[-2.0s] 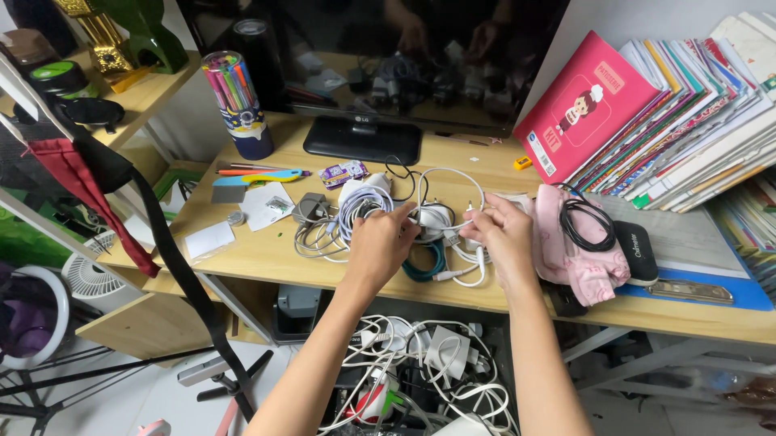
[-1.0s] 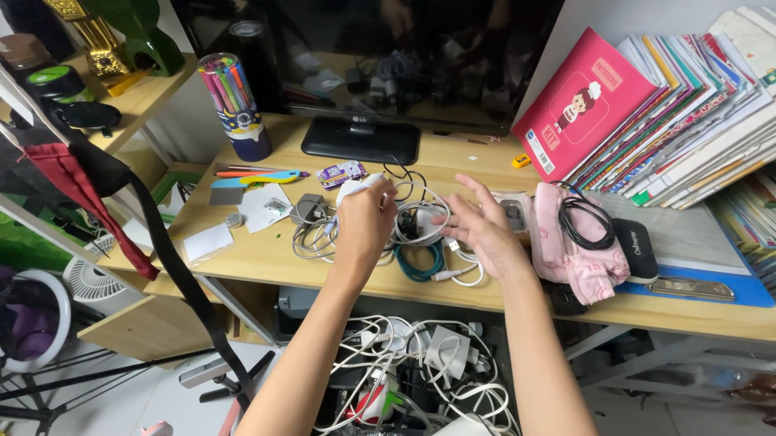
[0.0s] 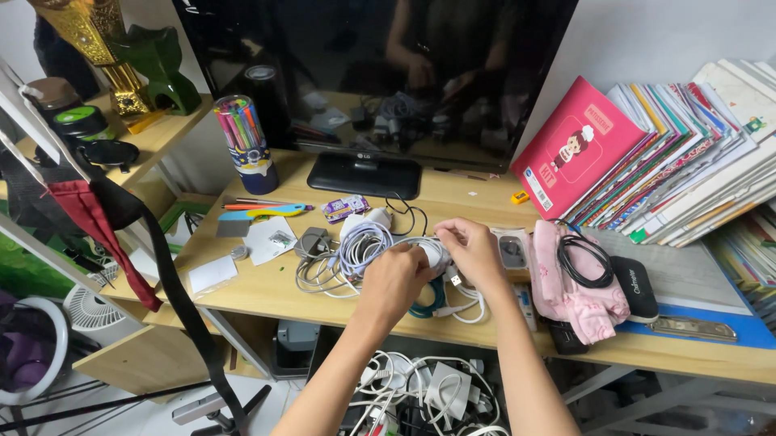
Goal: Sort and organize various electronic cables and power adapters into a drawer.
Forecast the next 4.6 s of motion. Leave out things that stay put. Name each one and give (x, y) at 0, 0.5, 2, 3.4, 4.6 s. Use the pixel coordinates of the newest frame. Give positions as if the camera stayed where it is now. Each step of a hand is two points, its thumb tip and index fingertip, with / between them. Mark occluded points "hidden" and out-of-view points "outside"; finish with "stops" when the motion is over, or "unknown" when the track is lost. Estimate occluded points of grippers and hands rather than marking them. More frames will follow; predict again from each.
thick white power cord: (394, 380) (394, 380) (396, 378) (317, 331) (494, 347)
square white power adapter: (447, 390) (447, 390) hidden (408, 380) (438, 386)
left hand: (433, 276)/(422, 271) (425, 259)/(412, 248) (367, 411)/(369, 390) (203, 325)/(231, 315) (381, 401)/(383, 393)
right hand: (440, 232)/(438, 230) (445, 255)/(445, 240) (423, 382)/(422, 369) (436, 377)/(429, 365) (477, 365)/(457, 371)

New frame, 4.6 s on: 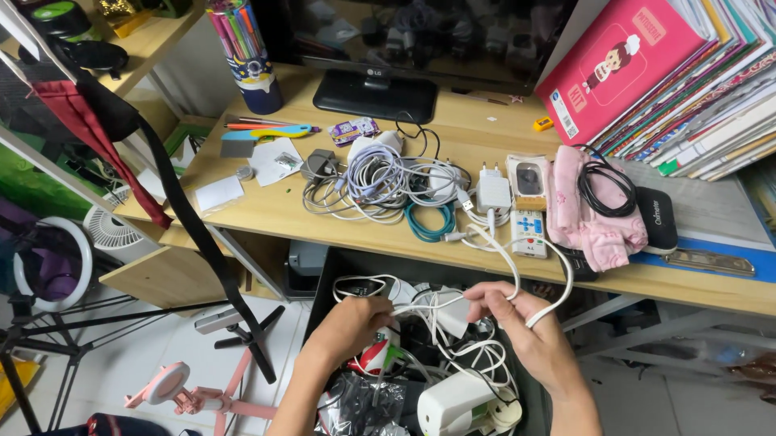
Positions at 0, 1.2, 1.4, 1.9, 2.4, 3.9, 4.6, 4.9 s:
thick white power cord: (509, 279) (490, 278) (527, 279) (506, 261) (359, 236) (429, 283) (478, 296) (489, 295)
white and green plastic appliance: (453, 402) (453, 402) (453, 402) (453, 402) (463, 403) (472, 384) (476, 388) (479, 385)
left hand: (393, 325)/(395, 318) (432, 292)/(437, 290) (441, 332)/(455, 314) (419, 280)/(424, 271) (346, 219)/(352, 203) (385, 289)/(375, 270) (462, 327)/(469, 319) (459, 335)/(460, 312)
right hand: (492, 295)/(470, 300) (480, 289)/(460, 293) (507, 284)/(485, 288) (528, 283)/(506, 260) (446, 326)/(440, 304) (472, 302)/(456, 297) (486, 300)/(467, 304) (501, 298)/(482, 306)

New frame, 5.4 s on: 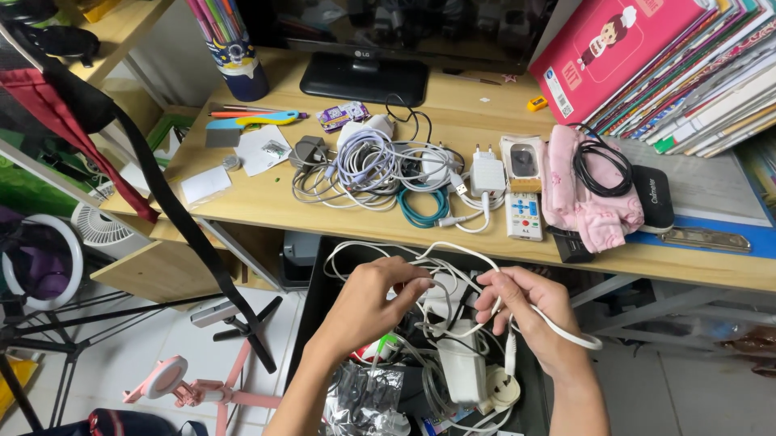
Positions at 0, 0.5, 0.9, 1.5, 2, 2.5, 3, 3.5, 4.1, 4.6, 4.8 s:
thick white power cord: (487, 279) (478, 284) (473, 294) (466, 298) (469, 301) (448, 291) (443, 292) (445, 323) (445, 326) (462, 317) (459, 317)
white and green plastic appliance: (463, 363) (431, 320) (433, 333) (433, 328) (415, 294) (393, 302) (409, 304) (409, 312) (408, 331) (418, 308) (416, 305)
left hand: (427, 287)/(426, 282) (385, 249)/(389, 247) (426, 284)/(426, 273) (387, 250)/(384, 245) (361, 235)/(366, 232) (334, 225)/(346, 226) (378, 249)/(383, 256) (339, 236)/(361, 245) (372, 252)/(378, 273) (330, 271)/(297, 243) (362, 309)/(351, 317)
right hand: (497, 279)/(480, 283) (475, 297)/(463, 286) (454, 301)/(442, 285) (444, 317)/(451, 294) (446, 325)/(455, 298) (456, 311)/(465, 283) (425, 334)/(438, 286) (434, 357)/(425, 296) (449, 327)/(434, 321) (465, 317)/(451, 303) (461, 316)/(444, 305)

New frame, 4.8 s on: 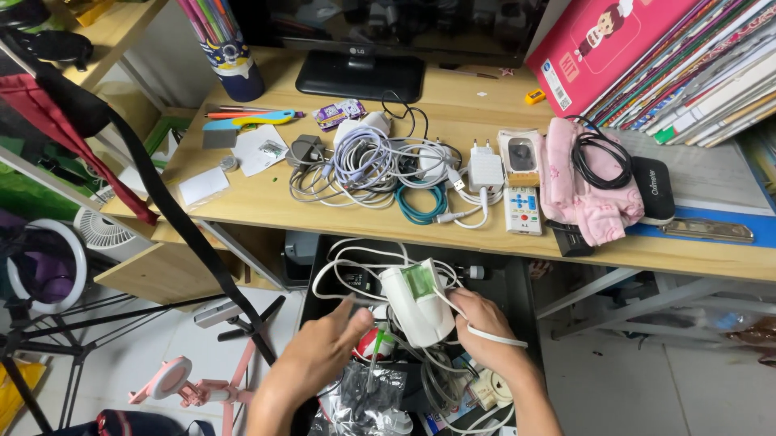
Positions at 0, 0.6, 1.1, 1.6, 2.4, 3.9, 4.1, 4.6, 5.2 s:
thick white power cord: (461, 315) (466, 320) (480, 318) (492, 328) (449, 330) (430, 369) (407, 338) (410, 339) (384, 314)
white and green plastic appliance: (418, 303) (409, 304) (408, 347) (365, 312) (419, 302) hidden (449, 307) stops
left hand: (363, 308)/(352, 317) (407, 328)/(378, 263) (388, 385)/(385, 304) (339, 327)/(340, 264) (407, 318)/(395, 301) (397, 365)/(446, 357) (366, 329)/(406, 317) (294, 305)/(311, 277) (412, 274)/(431, 283)
right hand: (464, 314)/(446, 303) (452, 313)/(445, 304) (471, 304)/(453, 300) (462, 325)/(489, 280) (436, 332)/(460, 362) (437, 314)/(418, 294) (427, 340)/(409, 330) (503, 275)/(493, 265) (441, 315)/(454, 249)

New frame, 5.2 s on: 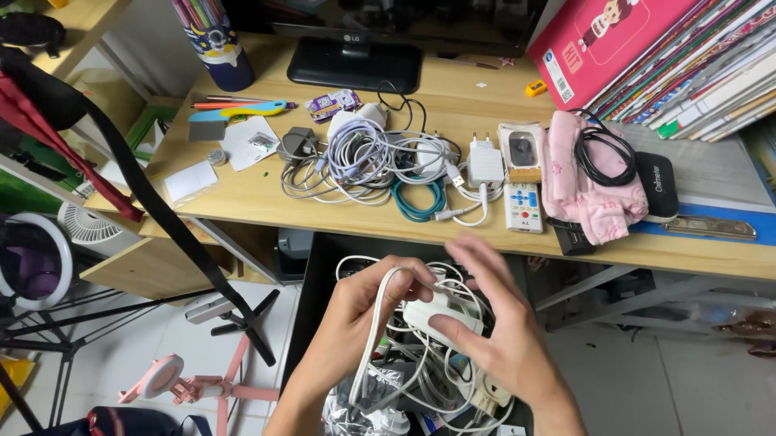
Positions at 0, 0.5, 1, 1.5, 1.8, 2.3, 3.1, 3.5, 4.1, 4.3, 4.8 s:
thick white power cord: (378, 315) (246, 267) (411, 238) (438, 308) (452, 290) (478, 281) (414, 300) (427, 301) (497, 279) (484, 277) (413, 294)
left hand: (407, 273)/(427, 282) (25, 250)/(65, 254) (282, 277)/(310, 263) (422, 297)/(434, 247) (420, 273)/(426, 265) (427, 338)/(426, 340) (406, 313)/(395, 303) (398, 282)/(404, 276) (419, 329)/(425, 319) (417, 337)/(417, 332) (400, 308)/(383, 301)
right hand: (437, 315)/(450, 247) (488, 324)/(482, 335) (537, 301)/(508, 273) (457, 338)/(427, 318) (482, 330)/(438, 300) (489, 267)/(527, 206) (421, 296)/(396, 274) (431, 322)/(394, 295) (488, 272)/(541, 213) (460, 276)/(503, 216) (410, 319)/(399, 272)

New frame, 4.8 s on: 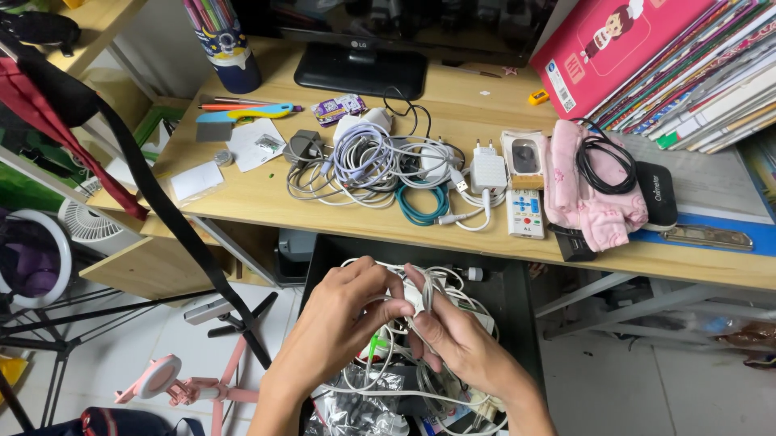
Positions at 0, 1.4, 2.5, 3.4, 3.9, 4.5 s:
thick white power cord: (421, 294) (486, 282) (432, 320) (485, 289) (435, 303) (481, 306)
left hand: (409, 307)/(391, 301) (422, 328)/(405, 331) (415, 282)/(415, 283) (435, 335)/(421, 334) (407, 334)/(411, 314) (385, 269)/(379, 240)
right hand: (417, 319)/(406, 273) (474, 274)/(508, 219) (427, 350)/(390, 340) (476, 279)/(476, 230) (409, 327)/(402, 291) (478, 309)/(461, 330)

